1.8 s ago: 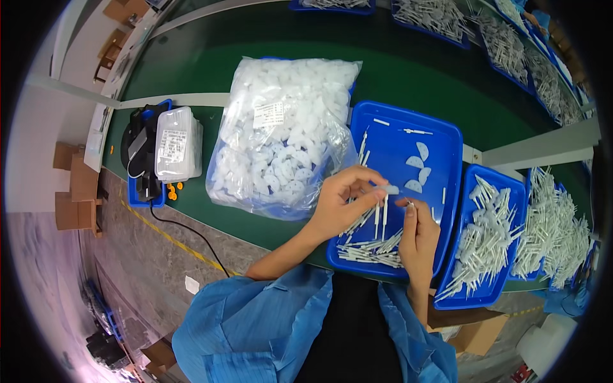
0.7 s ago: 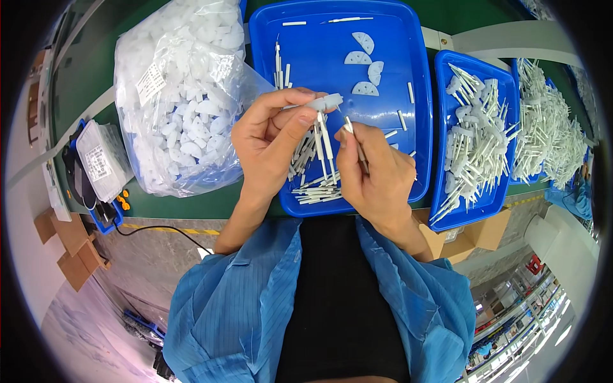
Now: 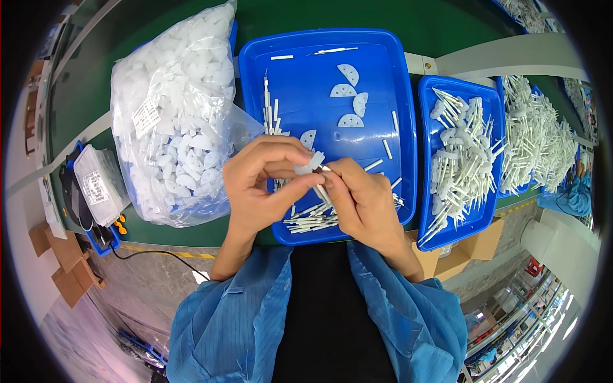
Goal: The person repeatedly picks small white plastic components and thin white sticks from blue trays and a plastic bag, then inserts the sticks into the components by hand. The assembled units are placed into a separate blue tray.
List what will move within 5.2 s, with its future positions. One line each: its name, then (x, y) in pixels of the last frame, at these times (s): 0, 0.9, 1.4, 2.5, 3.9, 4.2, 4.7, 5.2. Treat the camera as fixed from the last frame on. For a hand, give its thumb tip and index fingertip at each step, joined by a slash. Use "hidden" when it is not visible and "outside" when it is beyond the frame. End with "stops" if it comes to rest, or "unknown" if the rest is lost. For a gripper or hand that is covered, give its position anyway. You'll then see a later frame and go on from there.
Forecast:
white half-round plastic component with sticks: (310, 164) (315, 189) (333, 186) hidden hidden hidden hidden hidden
white half-round plastic component: hidden hidden hidden (335, 163) (321, 152) (318, 165) (331, 185) (322, 176)
thin white stick: hidden hidden hidden (403, 182) (332, 164) (329, 173) (340, 194) (330, 189)
left hand: (312, 179)/(306, 157) (323, 199)/(318, 171) (344, 203)/(316, 169) (334, 170)/(341, 147) (312, 167)/(303, 150) (313, 173)/(307, 157) (313, 188)/(309, 172) (319, 198)/(312, 163)
right hand: (325, 176)/(325, 174) (323, 194)/(322, 174) (349, 184)/(335, 168) (382, 177)/(391, 167) (327, 173)/(327, 168) (322, 190)/(317, 191) (313, 197)/(326, 193) (324, 195)/(323, 180)

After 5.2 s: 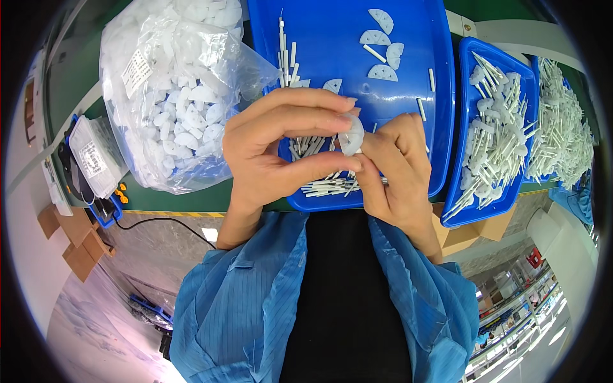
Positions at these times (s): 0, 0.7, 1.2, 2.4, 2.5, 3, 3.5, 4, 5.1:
white half-round plastic component: (351, 134) (353, 142) (304, 101) (336, 106) (337, 108) (344, 128) (353, 154) (344, 142) (345, 143)
thin white stick: (359, 151) (331, 149) (306, 148) (337, 154) (336, 152) (331, 173) hidden hidden hidden
thin white stick: hidden hidden hidden (361, 148) (362, 149) (356, 139) (365, 168) hidden hidden
left hand: (345, 161)/(340, 118) (349, 171)/(352, 167) (283, 107)/(292, 79) (318, 115)/(319, 92) (320, 116)/(321, 93) (332, 144)/(323, 115) (353, 180)/(337, 143) (347, 175)/(325, 145) (339, 171)/(324, 157)
right hand: (351, 157)/(352, 139) (352, 157)/(349, 155) (380, 169)/(365, 150) (348, 146)/(357, 142) (347, 146)/(356, 143) (347, 157)/(346, 149) (340, 166)/(351, 145) (341, 165)/(342, 148) (338, 166)/(339, 147)

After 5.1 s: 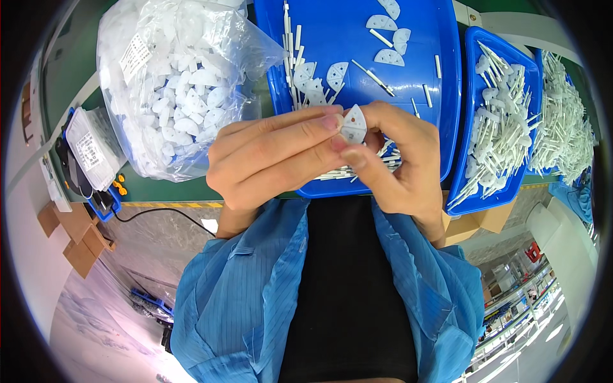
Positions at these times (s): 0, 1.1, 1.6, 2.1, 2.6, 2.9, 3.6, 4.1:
white half-round plastic component: (352, 125) (330, 89) (355, 108) (362, 112) (359, 122) (364, 109) (324, 79) (329, 83)
thin white stick: hidden (332, 138) hidden hidden hidden hidden (313, 132) (319, 143)
thin white stick: hidden (348, 129) hidden hidden hidden hidden (329, 128) (340, 135)
thin white stick: hidden (381, 113) (410, 133) (392, 158) (410, 111) (403, 109) (359, 111) (376, 126)
left hand: (346, 155)/(332, 139) (317, 107)/(296, 72) (349, 136)/(326, 115) (348, 140)/(333, 111) (342, 147)/(321, 123) (342, 139)/(329, 116) (297, 91)/(295, 64) (302, 97)/(302, 73)
right hand: (346, 149)/(347, 129) (370, 123)/(384, 106) (360, 136)/(382, 101) (371, 144)/(381, 110) (369, 130)/(380, 79) (359, 125)/(369, 87) (354, 123)/(352, 112) (354, 120)/(364, 119)

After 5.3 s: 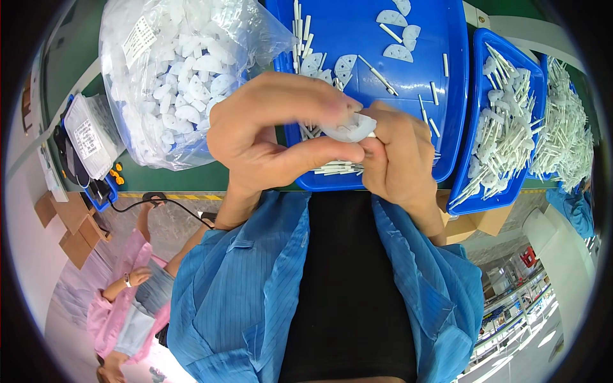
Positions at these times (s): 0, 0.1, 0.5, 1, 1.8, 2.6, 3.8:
white half-round plastic component: (350, 127) (347, 127) (353, 122) (350, 123) (348, 127) (359, 114) (358, 118)
left hand: (363, 148)/(345, 101) (367, 147)/(351, 99) (356, 139)/(341, 108) (359, 138)/(356, 98) (370, 146)/(338, 95) (362, 134)/(350, 99) (365, 138)/(329, 98)
right hand: (340, 136)/(350, 118) (344, 136)/(350, 115) (349, 148)/(354, 117) (358, 137)/(357, 124) (362, 128)/(356, 110) (364, 119)/(360, 99) (383, 103)/(362, 103)

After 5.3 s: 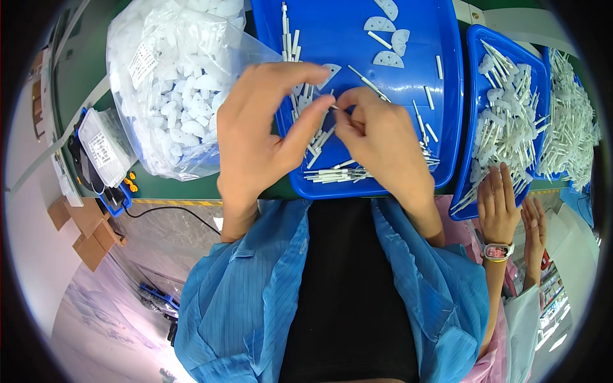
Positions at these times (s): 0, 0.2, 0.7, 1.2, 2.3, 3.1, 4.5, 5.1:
white half-round plastic component: hidden (317, 108) (346, 115) (349, 116) (330, 92) (325, 103) (329, 120) (319, 139)
thin white stick: (338, 109) (379, 105) (360, 97) (378, 97) (359, 129) (342, 117) (341, 138) (314, 150)
left hand: (320, 102)/(313, 67) (323, 114)/(323, 95) (336, 129)/(328, 108) (343, 146)/(318, 102) (323, 109)/(311, 79) (318, 121)/(303, 97) (339, 149)/(313, 109) (323, 170)/(306, 144)
right hand: (345, 116)/(352, 105) (374, 109)/(383, 96) (357, 105)/(334, 102) (361, 105)/(344, 102) (335, 123)/(349, 118) (334, 138)/(328, 126) (332, 146)/(330, 126) (349, 106)/(342, 98)

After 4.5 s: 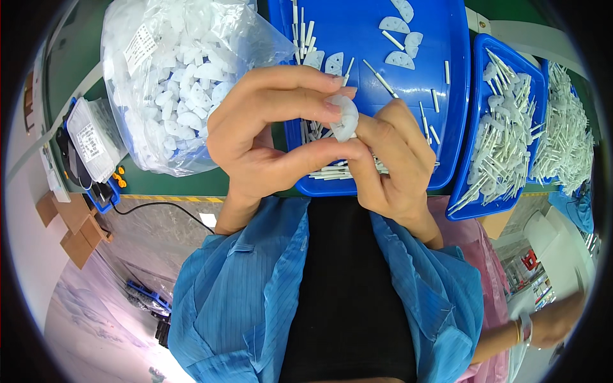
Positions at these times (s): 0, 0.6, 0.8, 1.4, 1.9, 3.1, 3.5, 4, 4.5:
white half-round plastic component: (343, 117) (336, 136) (316, 108) (317, 71) (335, 91) (341, 126) (341, 125) (336, 123) (344, 127)
thin white stick: (353, 136) (331, 147) (321, 153) (314, 125) (333, 136) hidden hidden hidden hidden
thin white stick: hidden hidden hidden (342, 114) (352, 104) hidden hidden hidden hidden
left hand: (353, 148)/(330, 105) (338, 169)/(324, 141) (306, 148)/(299, 93) (284, 78)/(294, 60) (324, 105)/(316, 76) (341, 154)/(334, 111) (344, 149)/(327, 97) (345, 146)/(338, 100) (352, 159)/(322, 120)
right hand: (343, 144)/(343, 123) (361, 104)/(354, 96) (361, 111)/(353, 100) (342, 124)/(345, 107) (347, 121)/(351, 119) (335, 145)/(341, 126) (344, 149)/(343, 136) (342, 143)/(344, 128) (341, 155)/(344, 136)

